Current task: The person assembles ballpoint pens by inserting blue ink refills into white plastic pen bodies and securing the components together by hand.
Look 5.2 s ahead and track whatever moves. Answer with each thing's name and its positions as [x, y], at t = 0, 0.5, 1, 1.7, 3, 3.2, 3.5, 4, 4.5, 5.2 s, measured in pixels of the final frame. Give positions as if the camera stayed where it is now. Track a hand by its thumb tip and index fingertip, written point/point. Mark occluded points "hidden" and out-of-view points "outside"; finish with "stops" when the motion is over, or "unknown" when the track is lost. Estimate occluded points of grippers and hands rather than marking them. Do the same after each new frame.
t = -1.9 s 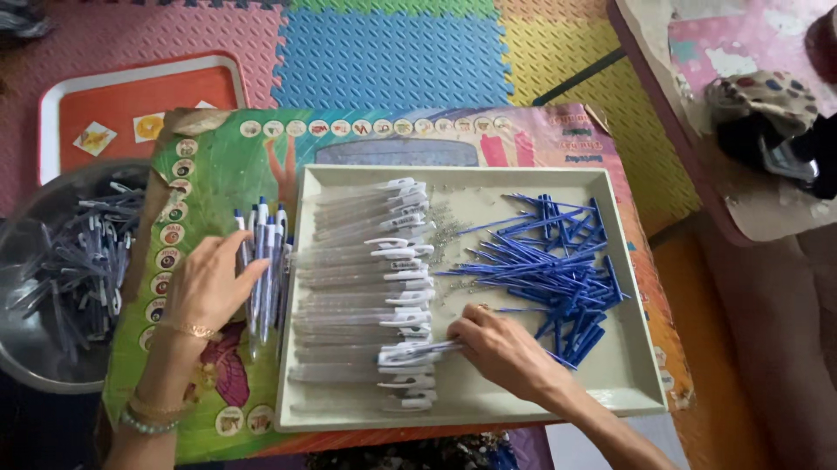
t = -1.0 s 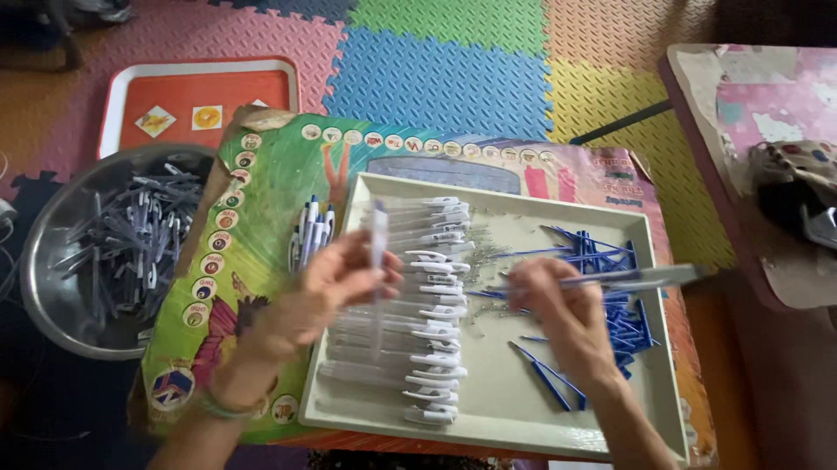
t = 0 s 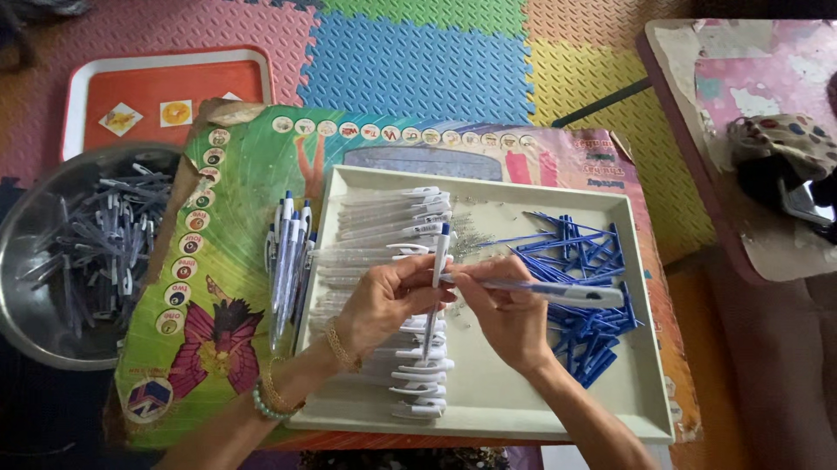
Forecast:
white and blue ballpoint pen: [536, 289] [559, 290] [600, 243] [546, 230] [593, 304] [623, 305] [626, 303] [669, 321] [552, 299] [538, 290]
clear pen with white clip: [435, 290] [441, 304] [466, 337] [443, 246] hidden hidden hidden hidden hidden hidden
clear pen with white clip: hidden hidden hidden hidden hidden hidden [267, 270] [267, 262] [407, 267] [430, 283]
left hand: [445, 294]/[453, 260] [451, 304]/[463, 273] [470, 350]/[489, 323] [473, 260]/[475, 264] [388, 253]/[397, 233] [296, 248]/[281, 215] [289, 262]/[263, 235] [267, 259]/[272, 246] [410, 276]/[422, 264] [443, 288]/[451, 260]
right hand: [451, 278]/[462, 273] [507, 285]/[481, 284] [578, 247]/[561, 256] [519, 249]/[491, 246] [585, 308]/[576, 293] [610, 309]/[604, 282] [601, 305]/[590, 297] [623, 313]/[588, 324] [473, 284]/[475, 273] [458, 271]/[465, 267]

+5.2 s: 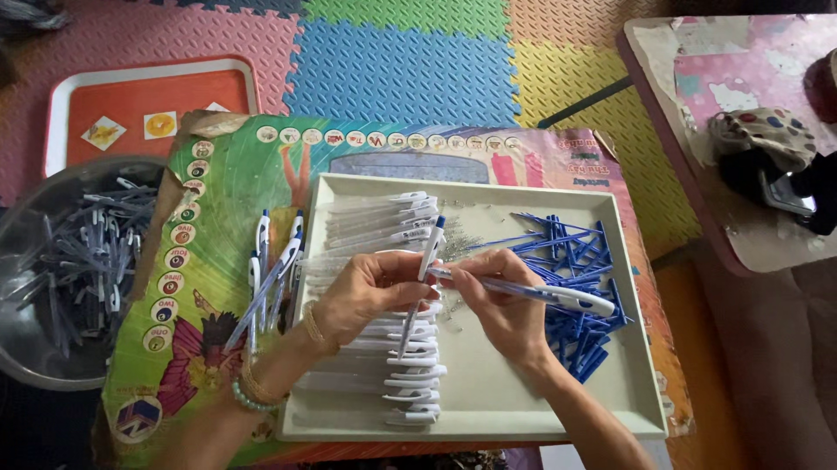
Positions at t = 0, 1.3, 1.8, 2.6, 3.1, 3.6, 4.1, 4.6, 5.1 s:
white and blue ballpoint pen: [526, 290] [657, 240] [653, 266] [648, 268] [662, 293] [652, 303] [660, 312] [484, 278] [562, 292]
clear pen with white clip: [420, 287] [424, 297] [380, 248] [365, 270] hidden hidden hidden hidden hidden
clear pen with white clip: [263, 292] [263, 292] [263, 292] [263, 292] [263, 292] [263, 292] [270, 279] [426, 347] [436, 322]
left hand: [433, 291]/[440, 263] [421, 304]/[435, 284] [404, 266]/[407, 274] [409, 292]/[419, 278] [446, 277]/[437, 293] [283, 258]/[271, 236] [285, 251]/[286, 236] [449, 303]/[468, 287] [447, 327]/[464, 297]
right hand: [446, 274]/[453, 270] [640, 231]/[622, 261] [625, 269]/[606, 283] [614, 267]/[592, 281] [627, 299]/[615, 315] [621, 309]/[603, 307] [649, 300]/[593, 325] [453, 286]/[443, 271] [493, 308]/[495, 290]

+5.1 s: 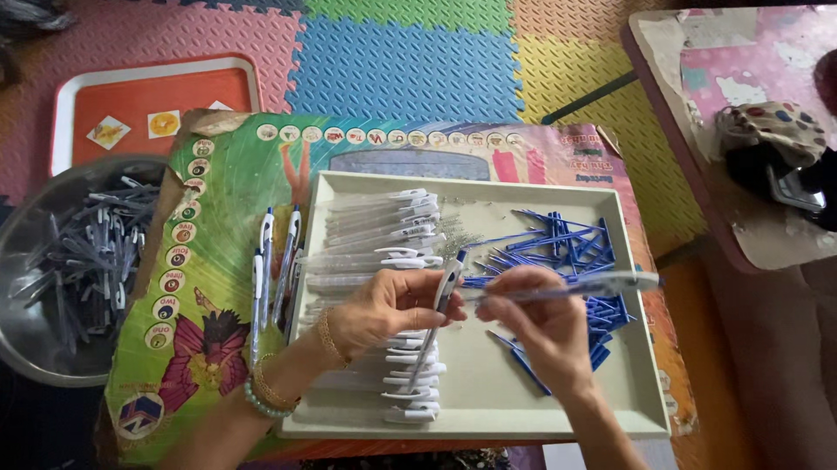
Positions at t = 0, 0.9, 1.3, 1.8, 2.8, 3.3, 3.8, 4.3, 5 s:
white and blue ballpoint pen: [562, 290] [556, 325] [546, 350] [577, 262] [572, 322] [541, 371] [578, 267] [633, 242] [546, 238]
clear pen with white clip: [435, 320] [443, 321] [443, 324] [445, 333] [450, 324] [452, 319] [452, 344] [436, 326] [455, 241]
left hand: [446, 324]/[463, 294] [456, 326]/[462, 284] [459, 326]/[474, 298] [459, 334]/[477, 298] [464, 331]/[478, 294] [469, 327]/[467, 292] [476, 344]/[493, 314] [438, 343]/[458, 308] [483, 252]/[485, 261]
right hand: [492, 306]/[494, 287] [471, 314]/[488, 308] [470, 315]/[478, 316] [538, 265]/[500, 267] [487, 315]/[504, 305] [466, 322]/[479, 320] [512, 283]/[488, 289] [618, 259]/[598, 278] [509, 260]/[486, 247]

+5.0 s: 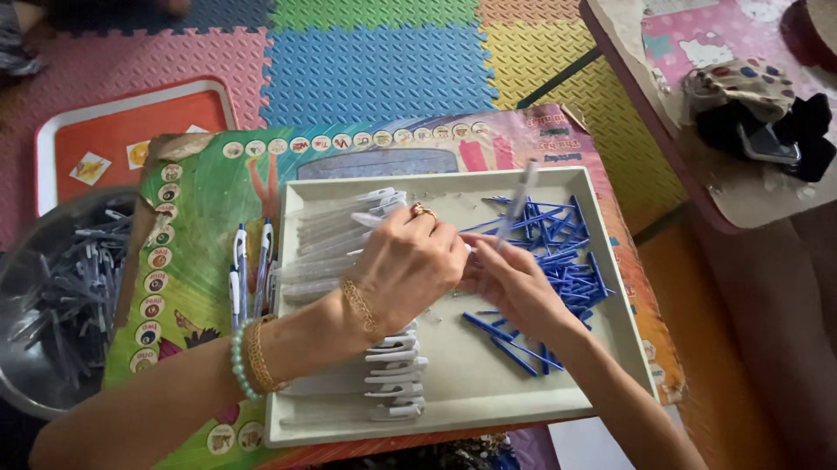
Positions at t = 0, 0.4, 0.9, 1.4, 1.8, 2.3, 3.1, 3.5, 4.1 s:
white and blue ballpoint pen: [510, 222] [548, 214] [532, 262] [587, 240] [583, 244] [596, 253] [647, 261] [599, 268] [539, 284]
clear pen with white clip: [412, 235] [321, 232] [345, 264] hidden hidden hidden hidden hidden hidden
clear pen with white clip: [235, 313] [235, 313] [235, 313] [235, 313] [235, 313] [235, 313] [235, 313] [214, 353] [249, 333]
blue ink refill: hidden [457, 272] [457, 272] [457, 272] [468, 267] [512, 240] hidden hidden hidden
left hand: [444, 243]/[447, 252] [349, 235]/[353, 242] [390, 302]/[395, 268] [442, 254]/[439, 240] [458, 283]/[461, 278] [510, 267]/[519, 252] [259, 283]/[243, 265] [251, 319]/[233, 290] [301, 313]/[311, 264]
right hand: [476, 247]/[454, 237] [513, 246]/[506, 245] [525, 258]/[512, 251] [581, 252]/[589, 250] [585, 256]/[583, 251] [600, 263]/[595, 254] [604, 262]/[574, 280] [559, 279]/[537, 297] [477, 294]/[466, 289]

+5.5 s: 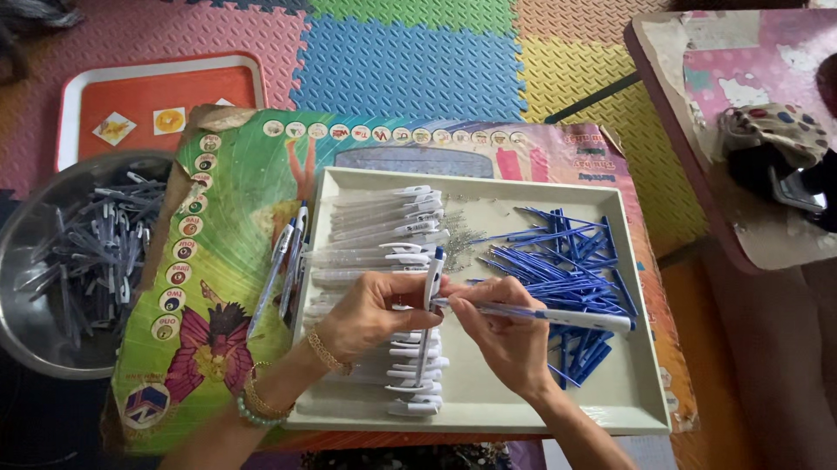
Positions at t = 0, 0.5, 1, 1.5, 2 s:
white and blue ballpoint pen: [536, 315] [543, 317] [549, 310] [555, 315] [559, 309]
left hand: [438, 321]/[450, 285] [445, 323]/[454, 283] [447, 327]/[463, 287] [452, 324]/[461, 284] [453, 320]/[457, 311]
right hand: [456, 305]/[466, 301] [463, 305]/[474, 303] [473, 300]/[480, 302] [473, 303]/[482, 301] [482, 305]/[486, 300]

